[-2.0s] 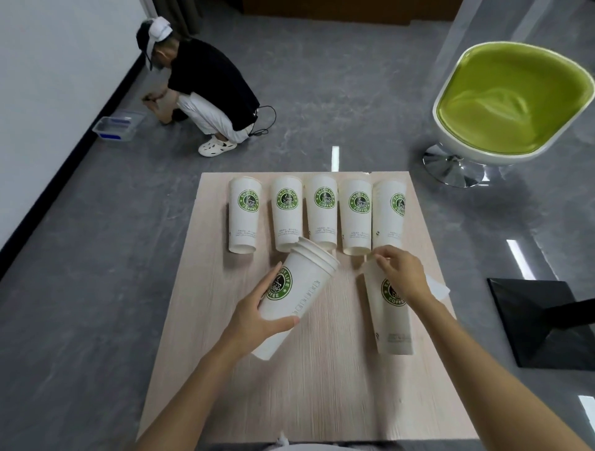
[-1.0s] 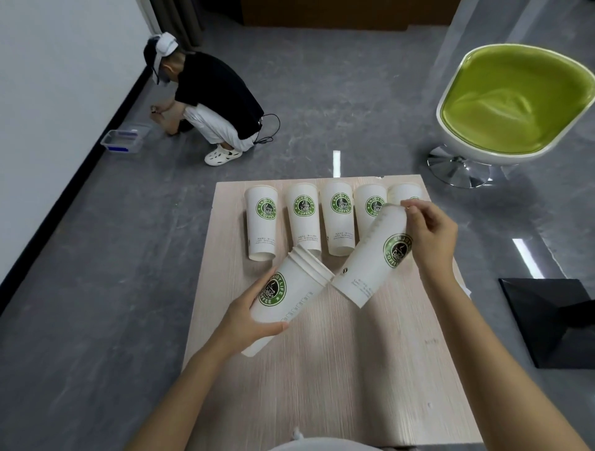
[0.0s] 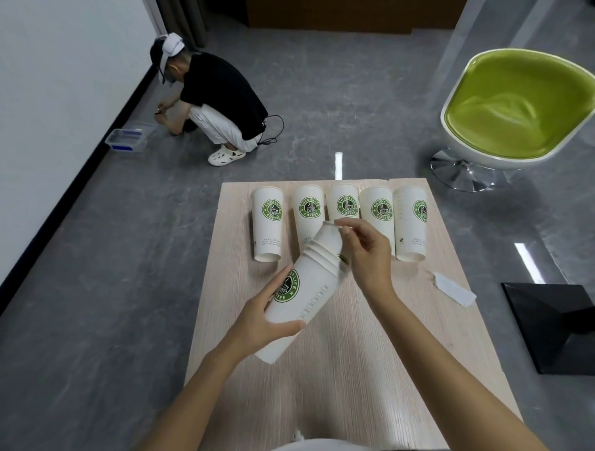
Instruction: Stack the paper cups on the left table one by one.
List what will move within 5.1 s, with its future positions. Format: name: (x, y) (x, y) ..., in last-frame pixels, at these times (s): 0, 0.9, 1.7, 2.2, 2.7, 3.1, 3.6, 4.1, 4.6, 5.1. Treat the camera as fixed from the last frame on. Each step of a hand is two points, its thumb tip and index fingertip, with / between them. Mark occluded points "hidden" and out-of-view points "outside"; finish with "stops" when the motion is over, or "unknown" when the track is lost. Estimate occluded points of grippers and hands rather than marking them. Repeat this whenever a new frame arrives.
stack of white paper cups: (297, 301) (283, 312) (256, 288) (245, 263) (239, 257) (234, 256) (235, 262) (242, 271) (255, 275) (263, 280)
white paper cup with green logo: (325, 242) (306, 251) (275, 234) (260, 215) (253, 211) (249, 210) (250, 213) (262, 220) hidden hidden
white paper cup with green logo: (268, 223) (268, 223) (268, 223) (268, 223) (271, 223) (272, 227) (276, 210) (292, 178) (298, 208) (294, 218)
left hand: (304, 326)/(292, 266) (306, 314)/(289, 250) (274, 282)/(251, 231) (262, 255)/(238, 214) (259, 251)/(233, 210) (252, 250)/(230, 210) (252, 257)/(229, 212) (262, 268)/(238, 218) (273, 274)/(252, 220) (283, 280)/(263, 223)
right hand: (344, 229)/(335, 224) (312, 249)/(301, 245) (296, 208)/(286, 208) (278, 180)/(270, 182) (265, 186)/(258, 187) (272, 190)/(253, 192) (280, 172)/(268, 173) (317, 137)/(305, 135) (310, 174)/(298, 172) (298, 204)/(287, 203)

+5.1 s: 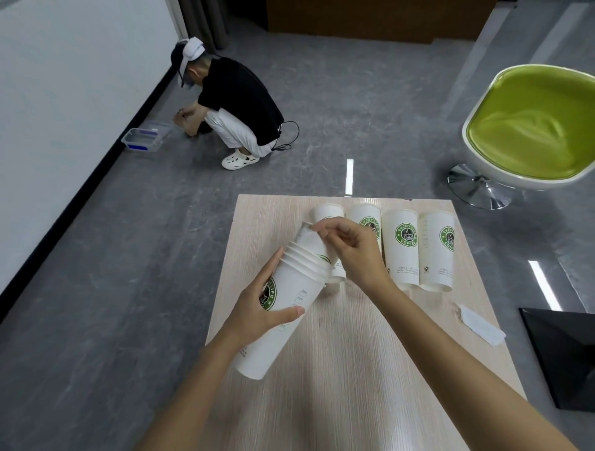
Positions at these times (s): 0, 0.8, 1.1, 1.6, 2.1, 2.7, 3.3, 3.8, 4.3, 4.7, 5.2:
stack of white paper cups: (281, 311) (287, 312) (285, 305) (282, 284) (280, 268) (278, 266) (273, 273) (272, 283) (275, 296) (282, 300) (289, 302)
white paper cup with green logo: (314, 242) (313, 249) (314, 246) (306, 230) (300, 220) (298, 220) (293, 224) (295, 231) (304, 245) hidden hidden
white paper cup with green logo: (330, 237) (330, 237) (330, 237) (330, 237) (330, 237) (324, 240) (322, 234) (336, 212) (343, 199) (333, 217) (325, 233)
left hand: (302, 311)/(283, 248) (309, 311)/(288, 249) (306, 305)/(284, 247) (300, 282)/(277, 231) (296, 267)/(274, 222) (294, 265)/(272, 222) (289, 273)/(268, 226) (288, 284)/(268, 234) (292, 299)/(275, 244) (300, 305)/(282, 247) (310, 304)/(289, 245)
right hand: (323, 232)/(312, 230) (319, 246)/(308, 246) (332, 227)/(320, 227) (338, 208)/(329, 209) (330, 190)/(323, 193) (318, 208)/(309, 209) (323, 199)/(314, 201) (346, 175)/(338, 174) (368, 160)/(360, 158) (354, 186)/(346, 181) (331, 220)/(322, 218)

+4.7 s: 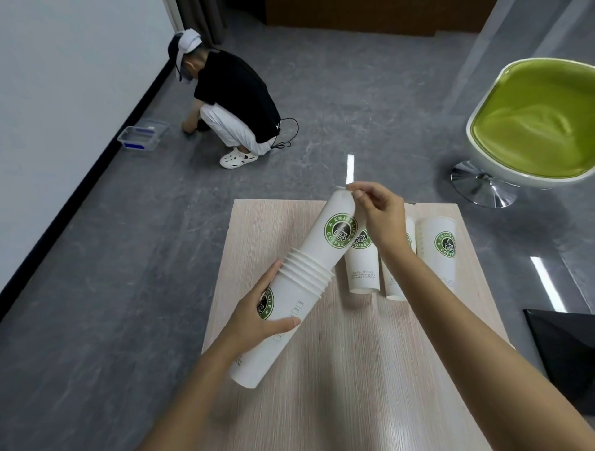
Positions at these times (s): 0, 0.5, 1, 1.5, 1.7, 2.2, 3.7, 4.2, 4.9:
stack of white paper cups: (280, 318) (287, 321) (287, 321) (292, 314) (293, 311) (295, 296) (289, 290) (293, 297) (300, 301)
white paper cup with green logo: (334, 232) (324, 250) (318, 254) (322, 250) (326, 247) (326, 236) (318, 234) (327, 242) hidden
white paper cup with green logo: (362, 255) (362, 255) (362, 255) (362, 255) (362, 255) (362, 255) (358, 234) (365, 200) (347, 235)
left hand: (299, 323)/(280, 260) (309, 323)/(287, 259) (311, 322)/(291, 257) (315, 315)/(294, 253) (314, 314)/(293, 252) (312, 297)/(290, 241) (306, 294)/(286, 243) (310, 304)/(293, 247) (319, 310)/(301, 248)
right hand: (356, 195)/(347, 190) (332, 233)/(322, 231) (322, 246)/(311, 245) (330, 238)/(319, 239) (342, 229)/(330, 231) (363, 217)/(352, 220) (364, 197)/(351, 198) (397, 166)/(385, 162) (355, 216)/(343, 215)

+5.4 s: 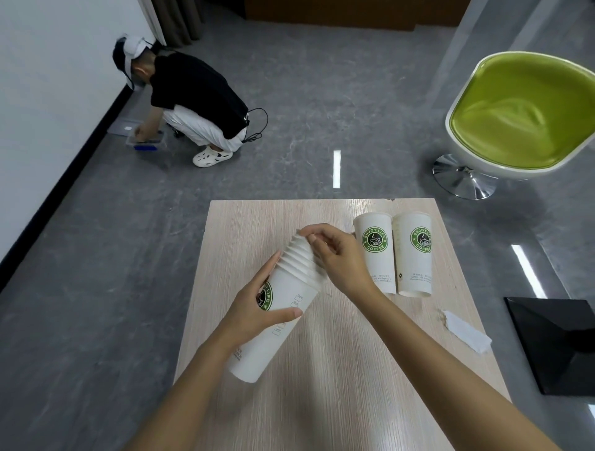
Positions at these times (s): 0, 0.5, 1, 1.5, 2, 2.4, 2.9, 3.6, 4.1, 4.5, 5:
stack of white paper cups: (277, 311) (283, 311) (288, 304) (304, 288) (309, 286) (303, 288) (293, 293) (294, 299) (293, 302) (296, 309) (307, 310)
white paper cup with green logo: (309, 242) (316, 245) (325, 239) (342, 224) (348, 223) (340, 225) (330, 232) hidden hidden hidden hidden
white paper cup with green logo: (377, 251) (377, 251) (377, 251) (377, 251) (377, 253) (375, 255) (372, 229) (351, 218) (335, 234) (336, 241) (346, 243)
left hand: (302, 314)/(280, 250) (306, 313)/(286, 252) (305, 306)/(284, 251) (320, 292)/(301, 239) (324, 290)/(307, 239) (318, 291)/(300, 241) (307, 298)/(290, 246) (309, 308)/(294, 251) (313, 311)/(296, 250) (320, 317)/(303, 254) (330, 317)/(313, 257)
right hand: (311, 236)/(299, 235) (318, 234)/(306, 234) (354, 214)/(343, 216) (377, 204)/(368, 208) (363, 214)/(356, 216) (371, 218)/(354, 220) (386, 189)/(372, 190) (372, 189)/(361, 185) (341, 226)/(330, 225) (342, 239)/(332, 237) (350, 243)/(341, 241)

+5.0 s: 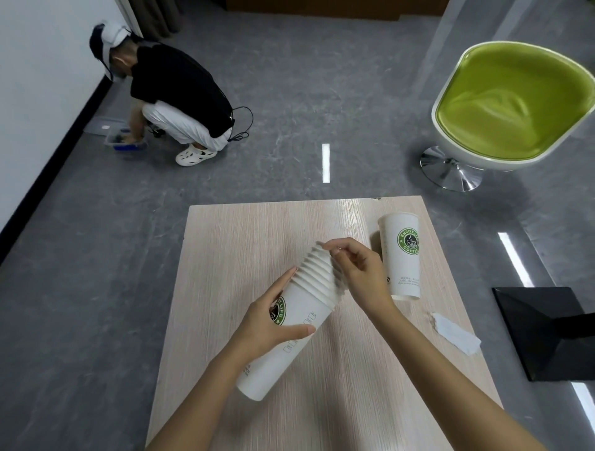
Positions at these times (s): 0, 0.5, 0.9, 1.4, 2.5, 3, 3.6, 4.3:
stack of white paper cups: (290, 324) (308, 306) (321, 293) (315, 290) (293, 312) (295, 323) (295, 325) (282, 326)
white paper cup with green logo: (328, 254) (348, 240) (360, 231) (351, 229) (339, 254) hidden hidden hidden
white paper cup with green logo: (402, 256) (402, 256) (402, 256) (402, 250) (394, 216) (365, 244) (341, 258) (306, 256)
left hand: (315, 331)/(296, 266) (328, 310)/(308, 252) (342, 295)/(322, 241) (337, 290)/(317, 239) (311, 324)/(298, 262) (316, 338)/(301, 271) (321, 339)/(298, 271) (296, 339)/(272, 283)
right hand: (334, 251)/(323, 250) (381, 226)/(369, 224) (407, 204)/(396, 203) (393, 211)/(386, 214) (427, 177)/(417, 171) (383, 209)/(373, 204) (344, 243)/(333, 241) (329, 265)/(337, 240)

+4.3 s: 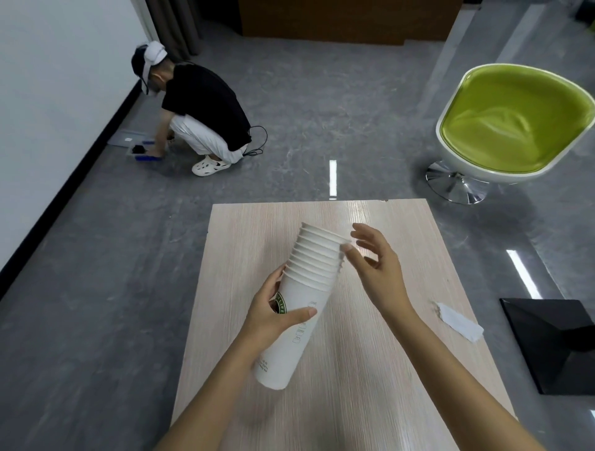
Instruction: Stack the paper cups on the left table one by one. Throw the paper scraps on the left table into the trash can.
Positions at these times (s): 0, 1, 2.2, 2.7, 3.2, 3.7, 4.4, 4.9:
stack of white paper cups: (298, 308) (246, 223) (236, 210) (233, 211) (233, 211) (233, 211) hidden hidden
white paper cup with green logo: (326, 233) (231, 175) (219, 173) (221, 176) (221, 176) hidden hidden hidden
white paper scrap: (460, 323) (460, 323) (460, 323) (460, 323) (460, 323) (460, 323) (456, 334) (470, 334)
left hand: (314, 312)/(292, 265) (253, 233)/(231, 207) (230, 228)/(213, 208) (243, 262)/(252, 257) (359, 289)/(372, 290) (460, 321)/(477, 322) (454, 324)/(457, 314) (464, 327)/(460, 321)
right hand: (345, 245)/(351, 226) (240, 228)/(251, 189) (248, 218)/(258, 195) (319, 247)/(311, 248) (444, 300)/(431, 304) (581, 344)/(567, 348) outside outside

